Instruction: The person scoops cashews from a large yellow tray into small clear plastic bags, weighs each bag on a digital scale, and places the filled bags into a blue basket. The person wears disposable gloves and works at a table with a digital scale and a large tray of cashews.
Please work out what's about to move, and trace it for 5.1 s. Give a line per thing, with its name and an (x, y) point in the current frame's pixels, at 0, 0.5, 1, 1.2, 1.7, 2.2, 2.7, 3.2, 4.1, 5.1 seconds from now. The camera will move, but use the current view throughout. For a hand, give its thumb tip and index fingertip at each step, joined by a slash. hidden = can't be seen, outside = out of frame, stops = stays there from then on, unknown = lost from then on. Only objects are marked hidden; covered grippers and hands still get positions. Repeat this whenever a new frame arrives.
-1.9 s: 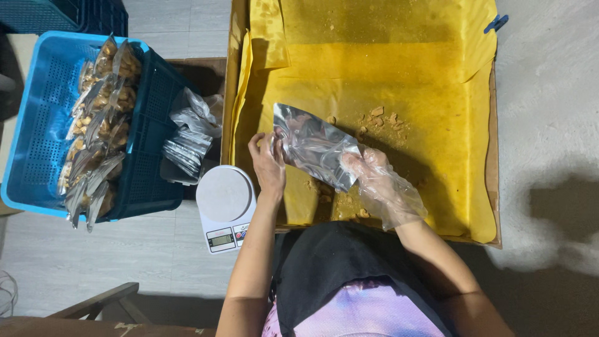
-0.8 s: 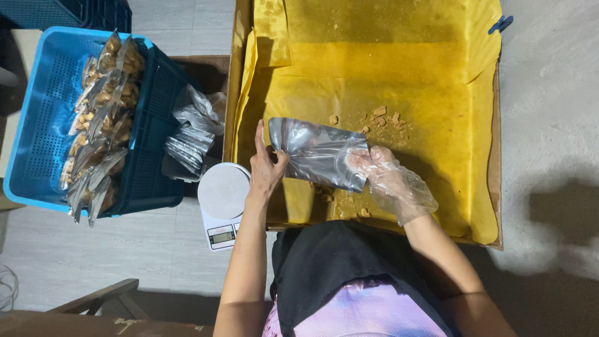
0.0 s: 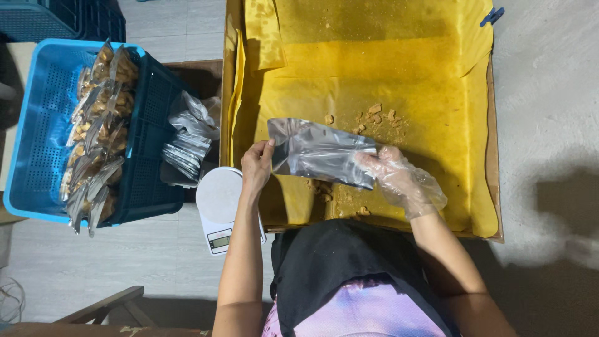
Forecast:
clear and silver plastic pouch: (321, 153) (341, 149) (305, 111) (279, 146) (267, 165) (268, 167) (280, 170) (295, 163) (283, 171) (289, 165)
left hand: (271, 142)/(273, 146) (295, 146)/(293, 138) (288, 132)/(309, 115) (257, 163)/(272, 136) (256, 183)/(267, 161) (259, 187)/(266, 163) (279, 187)/(280, 163) (297, 174)/(289, 147) (278, 186)/(268, 160) (273, 182)/(276, 156)
right hand: (358, 157)/(356, 156) (352, 155)/(351, 146) (372, 103)/(365, 85) (398, 100)/(401, 108) (374, 129)/(371, 121) (371, 142)/(366, 129) (343, 151)/(342, 143) (303, 156)/(299, 138) (354, 159)/(353, 144) (387, 140)/(383, 122)

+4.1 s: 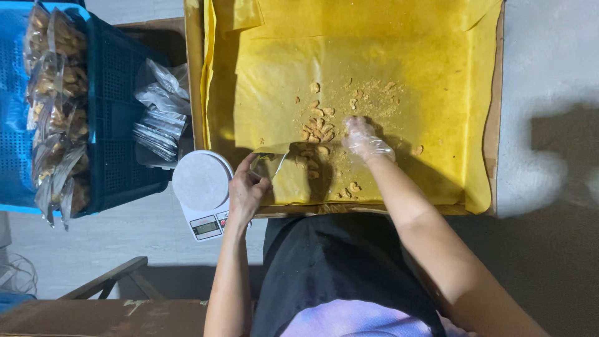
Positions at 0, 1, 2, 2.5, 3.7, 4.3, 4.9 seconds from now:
clear and silver plastic pouch: (270, 165) (274, 160) (250, 171) (277, 166) (290, 163) (293, 160) (278, 179)
left hand: (266, 182)/(253, 154) (259, 180)/(259, 152) (237, 192)/(231, 167) (272, 188)/(265, 157) (287, 184)/(278, 152) (280, 186)/(275, 154) (271, 198)/(264, 170)
right hand: (345, 140)/(344, 123) (377, 125)/(373, 106) (334, 196)/(320, 185) (319, 167)/(316, 152) (325, 141)/(319, 123) (329, 118)/(323, 99) (337, 138)/(328, 116)

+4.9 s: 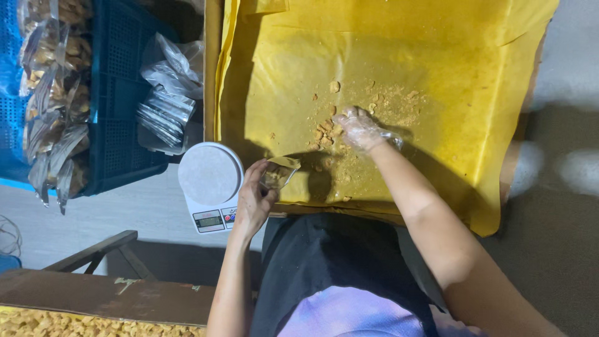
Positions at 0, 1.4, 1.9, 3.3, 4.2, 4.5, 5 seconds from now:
clear and silver plastic pouch: (279, 173) (276, 176) (278, 177) (279, 184) (276, 164) (274, 178) (259, 180)
left hand: (270, 192)/(265, 163) (267, 197)/(263, 167) (268, 197)/(265, 165) (270, 210)/(267, 174) (277, 180)/(270, 147) (260, 204)/(260, 168) (238, 207)/(244, 170)
right hand: (343, 134)/(336, 111) (333, 136)/(317, 122) (325, 144)/(315, 135) (308, 148)/(312, 147) (296, 165)/(268, 167) (314, 114)/(302, 102) (350, 117)/(351, 117)

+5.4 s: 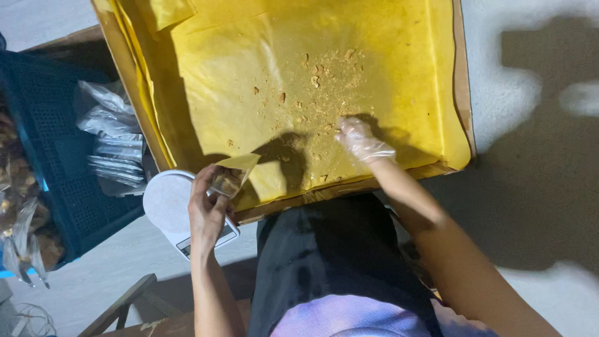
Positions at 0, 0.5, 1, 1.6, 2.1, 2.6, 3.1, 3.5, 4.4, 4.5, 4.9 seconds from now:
clear and silver plastic pouch: (232, 176) (237, 176) (236, 179) (242, 191) (239, 185) (282, 165) (293, 178) (225, 282) outside outside outside
left hand: (223, 200)/(217, 168) (226, 201)/(221, 169) (227, 204)/(221, 171) (232, 217)/(225, 184) (231, 211)/(222, 179) (273, 182)/(268, 148) (281, 198)/(281, 164) (217, 336)/(200, 303) outside outside outside
right hand: (342, 133)/(343, 135) (325, 121)/(329, 114) (310, 166)/(307, 167) (311, 87)/(316, 93) (363, 136)/(360, 129) (318, 162)/(309, 157) (381, 110)/(371, 87) (370, 146)/(366, 133) outside outside outside

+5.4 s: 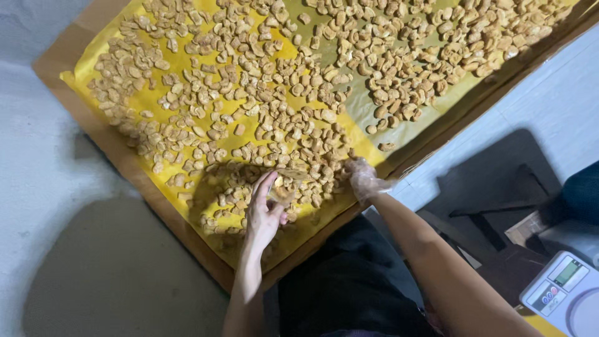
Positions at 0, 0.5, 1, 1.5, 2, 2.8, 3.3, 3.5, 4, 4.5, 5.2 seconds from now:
clear and silver plastic pouch: (285, 186) (301, 174) (276, 199) (279, 193) (293, 182) (292, 183) (292, 186) (284, 191) (285, 197) (368, 211) outside
left hand: (286, 201)/(274, 172) (302, 189)/(293, 160) (273, 210)/(265, 179) (276, 208)/(266, 180) (294, 196)/(282, 165) (286, 198)/(283, 170) (282, 201)/(279, 174) (279, 199)/(277, 171) (278, 207)/(279, 177) (351, 214)/(373, 191) outside
right hand: (350, 156)/(349, 151) (334, 145)/(305, 140) (335, 160)/(338, 142) (322, 183)/(316, 166) (327, 164)/(321, 148) (309, 148)/(303, 155) (349, 136)/(345, 133) (348, 158)/(346, 156) (354, 169)/(351, 165) (446, 211)/(440, 204) outside

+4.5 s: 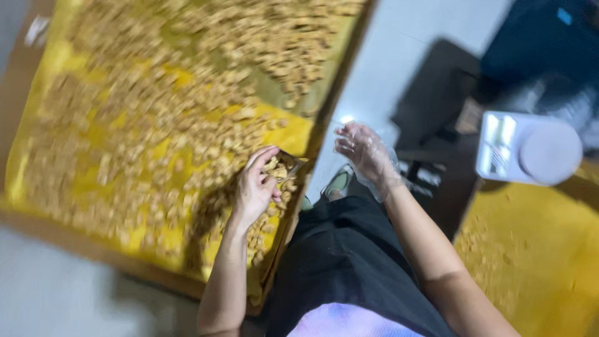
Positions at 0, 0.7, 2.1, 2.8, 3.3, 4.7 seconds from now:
clear and silver plastic pouch: (284, 168) outside outside outside outside outside
left hand: (271, 178)/(277, 150) outside outside outside outside outside
right hand: (353, 131)/(348, 129) (526, 243)/(523, 233) (529, 246)/(526, 237) (584, 227)/(574, 203) (579, 233)/(571, 209) (542, 236)/(529, 220)

